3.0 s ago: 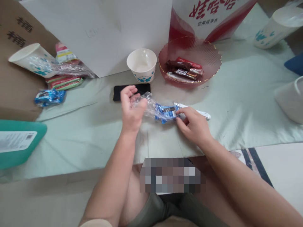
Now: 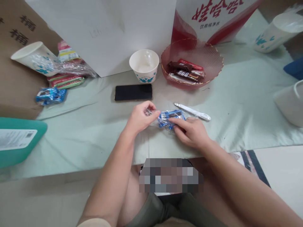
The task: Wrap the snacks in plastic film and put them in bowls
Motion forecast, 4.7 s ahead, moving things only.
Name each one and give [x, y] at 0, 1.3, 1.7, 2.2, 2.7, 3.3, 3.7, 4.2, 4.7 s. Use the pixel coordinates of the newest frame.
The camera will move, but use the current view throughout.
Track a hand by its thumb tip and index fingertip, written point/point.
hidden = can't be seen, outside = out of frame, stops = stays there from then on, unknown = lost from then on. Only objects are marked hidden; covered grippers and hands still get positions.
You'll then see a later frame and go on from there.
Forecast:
clear plastic film: [162, 119] [167, 117] [167, 115] [167, 114] [167, 114] [167, 114] [167, 114] [162, 116] [170, 115]
blue snack packets: [171, 119] [171, 118] [170, 117] [170, 119] [171, 118] [171, 118] [171, 119] [172, 119] [180, 118]
left hand: [160, 113]/[155, 113] [158, 112]/[156, 115] [161, 111]/[159, 116] [165, 110]/[166, 114] [166, 110]/[166, 114] [166, 110]/[165, 116] [166, 110]/[166, 115] [165, 122]/[164, 115] [172, 130]/[175, 115]
right hand: [175, 126]/[168, 121] [185, 117]/[182, 115] [179, 119]/[175, 114] [178, 120]/[176, 115] [177, 122]/[175, 115] [175, 124]/[176, 115] [176, 126]/[175, 114] [173, 126]/[172, 109] [170, 128]/[177, 106]

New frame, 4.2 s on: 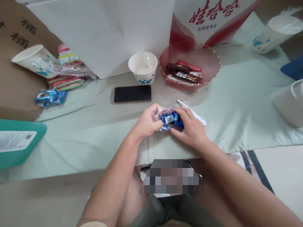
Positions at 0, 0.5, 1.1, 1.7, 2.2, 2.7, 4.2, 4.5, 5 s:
clear plastic film: [161, 117] [168, 116] [165, 114] [157, 108] [163, 119] [171, 118] [168, 114] stops
blue snack packets: [171, 120] [179, 119] [183, 112] [197, 74] [173, 66] stops
left hand: [164, 123]/[162, 116] [170, 131]/[173, 116] [154, 117]/[157, 109] [140, 113]/[137, 106] [142, 116]/[144, 106] [150, 114]/[143, 105] [145, 106]/[139, 102] [150, 109]/[145, 106] [154, 114]/[153, 109]
right hand: [172, 127]/[171, 110] [168, 129]/[175, 107] [182, 116]/[184, 101] [196, 85]/[204, 66] [171, 114]/[179, 93] [193, 104]/[194, 100] [192, 101]/[194, 101] [190, 102]/[191, 103] [186, 106]/[185, 108]

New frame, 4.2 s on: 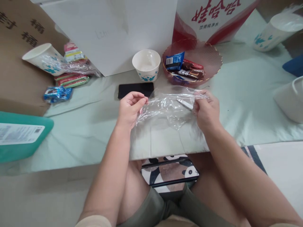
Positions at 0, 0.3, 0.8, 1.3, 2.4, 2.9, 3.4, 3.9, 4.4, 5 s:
clear plastic film: [170, 108] [171, 110] [171, 109] [166, 109] [173, 109] [175, 109] [176, 113] [183, 105] [169, 105] [168, 102]
left hand: [148, 101]/[143, 97] [153, 104]/[148, 101] [156, 110]/[155, 105] [142, 98]/[139, 98] [149, 104]/[142, 98] [159, 116]/[155, 100] [161, 109]/[157, 95] [163, 109]/[158, 99] [153, 105]/[150, 104] [151, 106]/[147, 102]
right hand: [194, 96]/[195, 97] [192, 97]/[193, 98] [187, 101]/[187, 103] [187, 103]/[188, 103] [190, 94]/[196, 96] [192, 93]/[197, 96] [201, 102]/[200, 106] [210, 97]/[204, 104] [197, 95]/[199, 95] [192, 98]/[195, 97]

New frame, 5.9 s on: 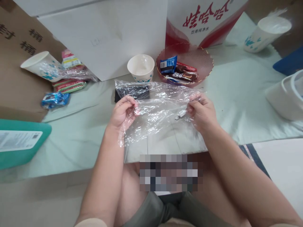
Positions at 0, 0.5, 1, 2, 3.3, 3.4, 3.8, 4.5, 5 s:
clear plastic film: [159, 108] [160, 110] [161, 106] [160, 134] [167, 111] [165, 108] [160, 116] [159, 111] [156, 116]
left hand: [135, 104]/[131, 104] [131, 94]/[134, 103] [127, 101]/[119, 105] [146, 125]/[148, 112] [142, 96]/[158, 105] [143, 97]/[162, 107] [156, 109]/[158, 108] [156, 111]/[158, 104] [159, 112]/[157, 107]
right hand: [186, 101]/[192, 100] [186, 103]/[190, 102] [187, 104]/[190, 104] [184, 107]/[170, 108] [172, 108]/[169, 104] [171, 110]/[167, 103] [165, 115]/[162, 111] [167, 115]/[162, 108] [162, 120]/[158, 119]

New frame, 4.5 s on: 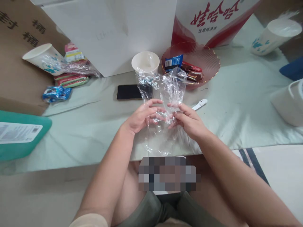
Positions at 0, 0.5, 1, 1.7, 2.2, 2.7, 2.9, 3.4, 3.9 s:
clear plastic film: [162, 110] [159, 114] [160, 116] [161, 117] [163, 116] [168, 112] [166, 115] [167, 106] [164, 116]
left hand: [159, 109]/[161, 103] [162, 111]/[161, 106] [163, 113]/[161, 107] [163, 114]/[162, 110] [165, 113]/[160, 109] [165, 117]/[167, 111] [160, 112]/[159, 112] [147, 104]/[148, 104] [144, 117]/[144, 116]
right hand: [171, 115]/[165, 107] [165, 119]/[161, 118] [166, 122]/[164, 121] [167, 124]/[162, 122] [171, 121]/[165, 119] [175, 113]/[168, 113] [176, 110]/[172, 111] [194, 100]/[188, 107] [185, 112]/[185, 107]

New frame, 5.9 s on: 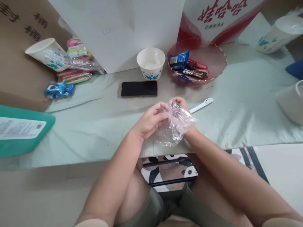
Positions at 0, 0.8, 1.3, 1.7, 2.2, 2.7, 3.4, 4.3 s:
clear plastic film: [174, 123] [164, 108] [165, 106] [164, 109] [167, 111] [165, 113] [164, 116] [165, 118]
left hand: [171, 115]/[168, 111] [158, 105]/[147, 93] [161, 108]/[157, 102] [158, 103]/[149, 107] [161, 106]/[161, 112] [169, 113]/[157, 104] [172, 116]/[162, 113] [164, 118]/[163, 114]
right hand: [163, 114]/[170, 103] [171, 110]/[171, 109] [174, 109]/[174, 105] [169, 111]/[175, 113] [171, 112]/[176, 113] [166, 114]/[170, 114] [162, 119]/[166, 116] [168, 115]/[165, 114]

